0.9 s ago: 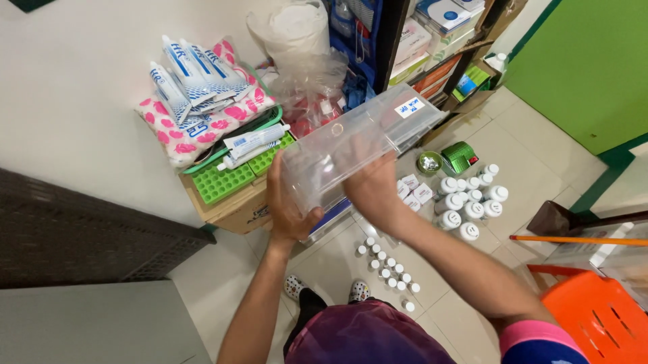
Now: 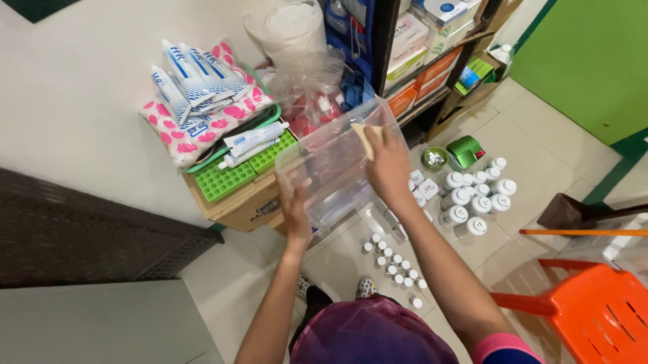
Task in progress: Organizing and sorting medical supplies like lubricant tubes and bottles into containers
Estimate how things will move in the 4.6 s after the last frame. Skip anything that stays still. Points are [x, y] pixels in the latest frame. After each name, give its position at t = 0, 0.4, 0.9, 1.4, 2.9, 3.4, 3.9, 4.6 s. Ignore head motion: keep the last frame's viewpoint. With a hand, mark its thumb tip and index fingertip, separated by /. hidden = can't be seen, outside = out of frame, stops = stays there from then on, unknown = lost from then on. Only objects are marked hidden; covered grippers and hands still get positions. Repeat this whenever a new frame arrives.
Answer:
clear plastic container: [339, 162] [351, 178] [342, 167] [344, 171] [340, 162] [330, 168] [351, 206] [331, 159]
folded beige cloth: [367, 139] [350, 169] [349, 158] [377, 138] [412, 122] [389, 143] [378, 140] [330, 195]
left hand: [301, 178]/[277, 163] [303, 185]/[295, 178] [343, 210]/[302, 183] [341, 219]/[306, 191] [285, 195]/[278, 180] [285, 202]/[287, 190] [299, 217]/[293, 198] [284, 185]/[289, 189]
right hand: [368, 161]/[359, 134] [362, 187]/[338, 176] [375, 139]/[354, 139] [396, 137]/[377, 133] [424, 125]/[416, 105] [394, 176]/[384, 134] [402, 157]/[380, 140] [358, 174]/[328, 184]

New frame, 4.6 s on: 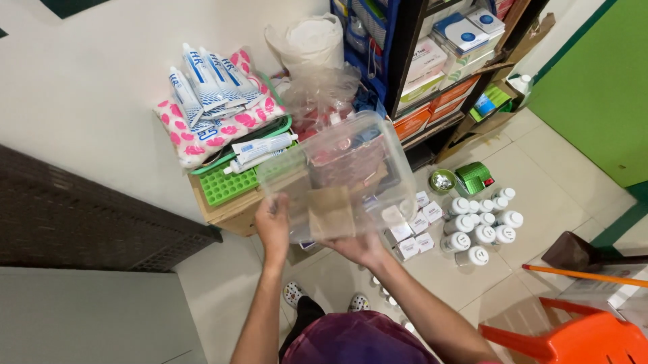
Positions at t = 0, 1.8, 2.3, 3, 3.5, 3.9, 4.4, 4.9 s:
clear plastic container: [336, 177] [325, 242] [297, 238] [286, 221] [356, 163] [366, 123] [351, 119] [350, 121]
folded beige cloth: [331, 212] [355, 250] [347, 270] [318, 242] [413, 177] [416, 132] [404, 108] [421, 107]
left hand: [286, 197]/[291, 202] [281, 197]/[279, 198] [291, 162]/[298, 159] [283, 152]/[287, 152] [296, 146]/[297, 133] [321, 149]/[322, 143] [309, 144]/[296, 138] [274, 159]/[271, 143]
right hand: [361, 196]/[330, 201] [363, 234]/[333, 239] [347, 260]/[349, 252] [312, 248]/[311, 237] [412, 163]/[410, 157] [401, 133]/[425, 121] [386, 118]/[413, 91] [399, 115]/[430, 91]

